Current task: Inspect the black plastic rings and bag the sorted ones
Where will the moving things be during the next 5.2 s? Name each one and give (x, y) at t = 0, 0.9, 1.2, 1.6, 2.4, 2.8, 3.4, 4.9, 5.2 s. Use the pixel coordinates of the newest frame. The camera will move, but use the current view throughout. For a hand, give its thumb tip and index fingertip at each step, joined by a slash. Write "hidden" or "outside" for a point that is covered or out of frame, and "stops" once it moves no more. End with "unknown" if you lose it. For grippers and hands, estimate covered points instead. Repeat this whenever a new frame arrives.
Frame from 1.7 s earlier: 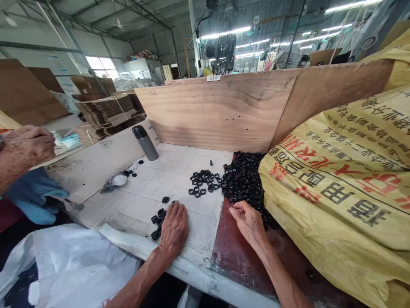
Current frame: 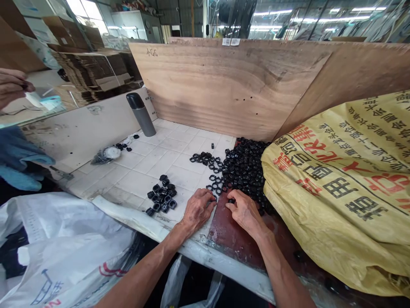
black plastic ring: (214, 199) (213, 191) (218, 193) (219, 195) (218, 193) (217, 196) (217, 194) (213, 203) (203, 203)
black plastic cap: (231, 201) (224, 193) (222, 194) hidden hidden hidden hidden hidden hidden
left hand: (214, 202)/(216, 201) (211, 192)/(214, 187) (216, 197)/(217, 190) (219, 200)/(220, 192) (219, 200)/(220, 193) (219, 200)/(221, 194) (219, 197)/(220, 192) (208, 205)/(215, 197) (204, 200)/(202, 195)
right hand: (231, 203)/(227, 200) (226, 196)/(224, 191) (224, 198)/(223, 193) (223, 197)/(219, 195) (223, 197)/(221, 191) (224, 195)/(222, 205) (223, 197)/(223, 202) (219, 203)/(219, 205) (241, 205)/(239, 202)

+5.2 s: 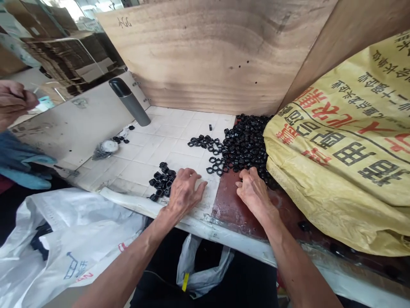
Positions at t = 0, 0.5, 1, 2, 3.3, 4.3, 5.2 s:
black plastic ring: (201, 185) (184, 187) stops
left hand: (204, 181)/(202, 176) (216, 181)/(214, 176) (214, 181)/(214, 175) (217, 181)/(217, 176) (216, 180)/(215, 175) (213, 179)/(216, 178) (218, 183)/(218, 177)
right hand: (243, 183)/(240, 181) (221, 181)/(219, 177) (220, 181)/(217, 174) (221, 179)/(216, 178) (218, 181)/(219, 181) (218, 181)/(216, 180) (221, 178)/(220, 185)

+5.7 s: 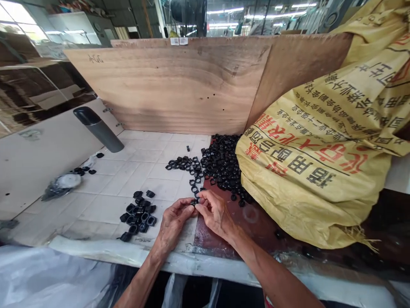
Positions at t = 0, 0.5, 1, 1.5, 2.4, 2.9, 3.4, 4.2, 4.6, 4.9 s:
black plastic ring: (195, 202) (188, 215) (152, 228) stops
black plastic ring: hidden hidden (198, 198) (179, 201) (192, 205) stops
left hand: (194, 207)/(193, 201) (187, 217)/(190, 211) (197, 201)/(200, 201) (180, 205)/(183, 197) (193, 210)/(192, 203) (196, 211)/(193, 202) (195, 211)/(194, 204) (191, 208)/(191, 201) (192, 207)/(191, 200) (194, 209)/(192, 203)
right hand: (199, 205)/(198, 203) (223, 198)/(230, 196) (233, 203)/(224, 200) (205, 206)/(202, 199) (200, 204)/(194, 201) (198, 205)/(196, 205) (199, 205)/(201, 211) (198, 209)/(195, 205) (196, 209)/(200, 210) (198, 206)/(199, 207)

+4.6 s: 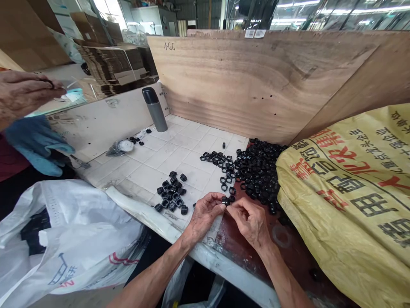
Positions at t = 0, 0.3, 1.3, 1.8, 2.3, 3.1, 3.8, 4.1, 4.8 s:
black plastic ring: (225, 201) (226, 202) (203, 205) (193, 206) stops
black plastic ring: hidden hidden hidden (226, 194) (225, 200) (229, 200) (228, 199) (228, 199) (228, 202)
left hand: (226, 205)/(224, 197) (229, 208)/(226, 201) (213, 200)/(218, 197) (226, 200)/(226, 198) (226, 206)/(223, 195) (228, 206)/(231, 198) (229, 204)/(230, 197) (229, 203)/(229, 196) (226, 206)/(231, 201)
right hand: (228, 208)/(231, 211) (231, 206)/(231, 207) (233, 204)/(230, 198) (235, 201)/(232, 193) (232, 201)/(231, 199) (233, 201)/(231, 203) (235, 203)/(232, 197) (230, 204)/(232, 210) (231, 204)/(228, 203)

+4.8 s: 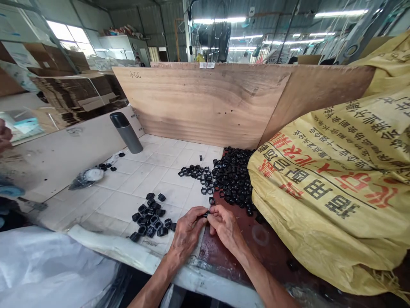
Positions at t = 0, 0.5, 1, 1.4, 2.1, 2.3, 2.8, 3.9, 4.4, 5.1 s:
black plastic ring: (207, 214) (193, 221) (177, 230) (177, 230) hidden hidden hidden hidden hidden hidden
left hand: (204, 218)/(208, 212) (198, 212)/(203, 205) (208, 213)/(212, 205) (211, 215)/(206, 209) (212, 215)/(207, 206) (212, 215)/(208, 205) (212, 216)/(209, 207) stops
right hand: (209, 215)/(207, 215) (230, 207)/(230, 201) (220, 205)/(218, 201) (212, 211)/(215, 214) (213, 209)/(212, 204) (213, 210)/(213, 206) (214, 211)/(211, 209) (213, 209)/(214, 217) (214, 211)/(211, 210) (215, 212)/(214, 209)

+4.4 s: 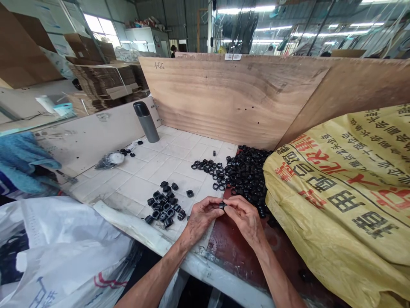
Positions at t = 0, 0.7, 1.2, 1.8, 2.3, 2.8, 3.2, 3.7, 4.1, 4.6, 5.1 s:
black plastic ring: (222, 205) (223, 206) (223, 208) (219, 203) (220, 205) (198, 206) (182, 206) stops
black plastic ring: hidden hidden hidden hidden (215, 186) (215, 186) (217, 193) (219, 202) (222, 201) (223, 195) (226, 200)
black plastic cap: hidden hidden hidden hidden hidden hidden hidden (247, 204) (236, 199) (231, 198) hidden
left hand: (225, 212)/(223, 202) (226, 211)/(224, 203) (227, 214)/(228, 207) (223, 209)/(221, 201) (223, 210)/(222, 203) (189, 206)/(193, 204) (217, 197)/(223, 182) (219, 205)/(222, 199) (222, 206)/(226, 197) (224, 201)/(224, 194) (227, 205)/(227, 197)
right hand: (227, 207)/(223, 205) (227, 208)/(226, 205) (227, 204)/(225, 205) (231, 202)/(229, 217) (225, 207)/(224, 205) (234, 206)/(229, 192) (246, 205)/(245, 192) (247, 207)/(246, 199) (235, 200)/(236, 199) (233, 201)/(231, 195) (231, 201)/(227, 197)

